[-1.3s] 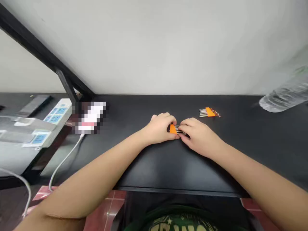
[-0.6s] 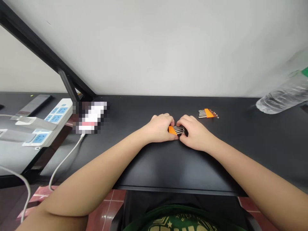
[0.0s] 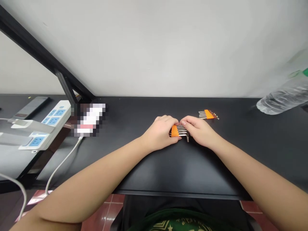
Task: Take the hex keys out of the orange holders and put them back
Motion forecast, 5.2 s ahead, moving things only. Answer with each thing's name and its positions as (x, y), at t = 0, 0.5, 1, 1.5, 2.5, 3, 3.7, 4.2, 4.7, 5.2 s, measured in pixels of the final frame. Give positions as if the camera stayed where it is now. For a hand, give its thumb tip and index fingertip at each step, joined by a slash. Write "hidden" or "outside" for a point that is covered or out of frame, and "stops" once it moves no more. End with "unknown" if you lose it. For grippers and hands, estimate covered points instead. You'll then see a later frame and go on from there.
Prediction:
orange hex key holder: (175, 132) (175, 130) (176, 128) (177, 128) (171, 127) (172, 128) (171, 124) stops
largest silver hex key: (182, 135) (182, 134) (184, 130) (185, 130) (187, 133) (192, 134) (189, 142) (187, 121) stops
left hand: (178, 138)/(177, 128) (179, 136)/(179, 127) (179, 135)/(177, 125) (179, 135)/(179, 124) (173, 132)/(175, 122) (173, 133)/(175, 122) (172, 130)/(174, 115) (174, 126)/(175, 114) stops
right hand: (182, 123)/(181, 128) (183, 122)/(180, 128) (182, 120)/(181, 127) (184, 118)/(185, 127) (189, 119)/(196, 128) (194, 119)/(196, 124) (199, 137)/(192, 137) (196, 117)/(196, 119) stops

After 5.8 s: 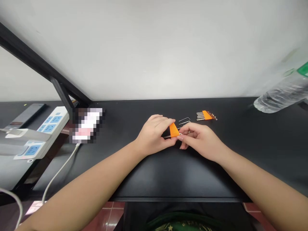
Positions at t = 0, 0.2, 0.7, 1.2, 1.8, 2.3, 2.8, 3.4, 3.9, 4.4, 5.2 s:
orange hex key holder: (174, 130) (175, 129) (172, 128) (170, 129) (170, 135) (173, 144) (175, 139) (176, 138) (175, 139) (175, 138) (169, 127)
largest silver hex key: (173, 136) (174, 135) (176, 134) (177, 135) hidden hidden hidden hidden (181, 146) (178, 140) (174, 133)
large silver hex key: (189, 134) (189, 134) (189, 134) (180, 129) (178, 136) (176, 145) (178, 142) (179, 141) (181, 143) (178, 142) hidden
left hand: (176, 136)/(177, 123) (176, 135)/(179, 121) (170, 135)/(177, 124) (169, 137)/(176, 126) (173, 138)/(172, 136) (175, 149)/(175, 143) (178, 147)/(179, 135) (185, 150)/(181, 136) (184, 152)/(180, 139) (182, 150)/(181, 138) (172, 133)/(173, 123)
right hand: (177, 137)/(178, 138) (178, 136)/(179, 143) (196, 133)/(189, 132) (190, 136)/(190, 139) (186, 139)/(177, 138) (182, 148)/(178, 152) (175, 143)/(186, 150) (179, 142)/(185, 148) (181, 147)/(185, 151) (177, 145)/(182, 151) (193, 130)/(193, 134)

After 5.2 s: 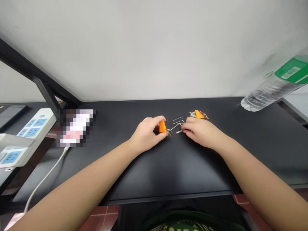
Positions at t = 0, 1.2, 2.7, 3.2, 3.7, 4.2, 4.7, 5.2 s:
orange hex key holder: (163, 127) (166, 133) (169, 138) (163, 128) (165, 130) (165, 131) stops
largest silver hex key: (168, 133) (171, 139) (175, 147) (168, 134) (170, 136) (171, 138) stops
medium-large silver hex key: (180, 132) (172, 134) (175, 139) hidden hidden hidden hidden hidden
medium silver hex key: (174, 127) (174, 127) hidden (179, 135) (173, 128) (172, 129) (172, 129) (171, 131)
left hand: (166, 133)/(166, 123) (169, 139)/(169, 132) (171, 142)/(175, 133) (164, 132)/(167, 123) (166, 134)/(169, 125) (167, 136)/(170, 126) stops
right hand: (186, 130)/(186, 133) (180, 134)/(176, 137) (175, 134)/(179, 136) (186, 134)/(187, 139) (182, 129)/(175, 131) (182, 129)/(174, 133) (183, 129)/(175, 132) (180, 133)/(170, 136)

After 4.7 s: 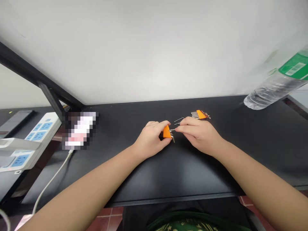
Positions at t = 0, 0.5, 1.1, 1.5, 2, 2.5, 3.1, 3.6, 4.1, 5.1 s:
slim silver hex key: hidden hidden (184, 124) (184, 126) (177, 131) (176, 132) (175, 130) (175, 130) (173, 133) hidden
left hand: (169, 137)/(171, 127) (170, 138)/(172, 129) (169, 137)/(173, 127) (169, 137)/(173, 126) (169, 138)/(173, 126) (169, 138)/(174, 128) (170, 138)/(172, 128) (169, 138)/(171, 127) (170, 141)/(174, 133) (167, 135)/(170, 120)
right hand: (185, 130)/(176, 133) (181, 134)/(172, 137) (191, 124)/(190, 127) (193, 126)/(193, 129) (185, 131)/(186, 136) (182, 131)/(182, 136) (183, 130)/(182, 135) (184, 131)/(181, 137) (180, 136)/(176, 142) (185, 124)/(181, 124)

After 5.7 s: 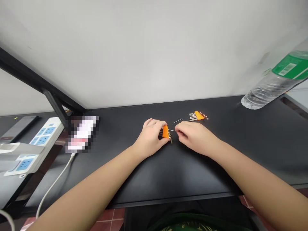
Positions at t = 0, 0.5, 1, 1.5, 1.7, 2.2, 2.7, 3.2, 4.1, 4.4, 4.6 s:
orange hex key holder: (166, 132) (167, 133) (167, 134) (167, 134) (168, 136) (172, 143) (168, 133) (167, 132) (169, 137) stops
small silver hex key: (172, 130) (173, 131) (173, 129) (173, 131) (173, 132) (176, 137) hidden hidden hidden hidden hidden
smallest silver hex key: (178, 121) (178, 121) (178, 121) (178, 121) (178, 121) (178, 121) (176, 124) (178, 129) (172, 130) stops
left hand: (167, 137)/(167, 127) (167, 138)/(169, 129) (168, 139)/(169, 129) (169, 139)/(171, 129) (171, 140)/(171, 132) (178, 148)/(178, 134) (168, 138)/(172, 127) (167, 138)/(171, 125) (169, 140)/(173, 131) stops
right hand: (181, 133)/(179, 136) (180, 132)/(178, 136) (181, 131)/(178, 135) (181, 133)/(177, 137) (178, 133)/(177, 136) (171, 140)/(178, 133) (182, 123)/(179, 124) (184, 133)/(184, 133) (178, 132)/(175, 136) (173, 132)/(177, 132) (174, 134)/(178, 135)

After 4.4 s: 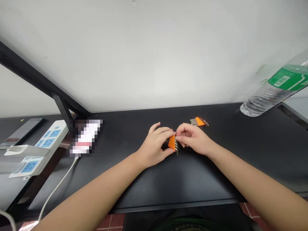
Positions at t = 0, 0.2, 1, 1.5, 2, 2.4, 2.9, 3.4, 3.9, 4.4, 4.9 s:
orange hex key holder: (172, 142) (172, 142) (159, 125) stops
orange holder with hex keys: (199, 122) (199, 122) (190, 125) (179, 131) (173, 130) (174, 135) (171, 134) (172, 134) (175, 134) stops
left hand: (175, 147)/(177, 135) (173, 146)/(176, 135) (158, 129)/(162, 120) (178, 130)/(176, 126) (176, 134)/(175, 128) (177, 139)/(174, 134) (174, 138)/(172, 133) (175, 139)/(174, 135) (179, 137)/(176, 134) (179, 134)/(175, 133) (176, 136)/(174, 132)
right hand: (176, 138)/(180, 138) (177, 140)/(180, 140) (192, 122)/(193, 125) (181, 126)/(181, 130) (175, 129)/(176, 131) (180, 141)/(175, 137) (176, 142)/(172, 137) (178, 137)/(175, 138) (181, 135)/(177, 134) (177, 131)/(175, 135) (179, 137)/(174, 135)

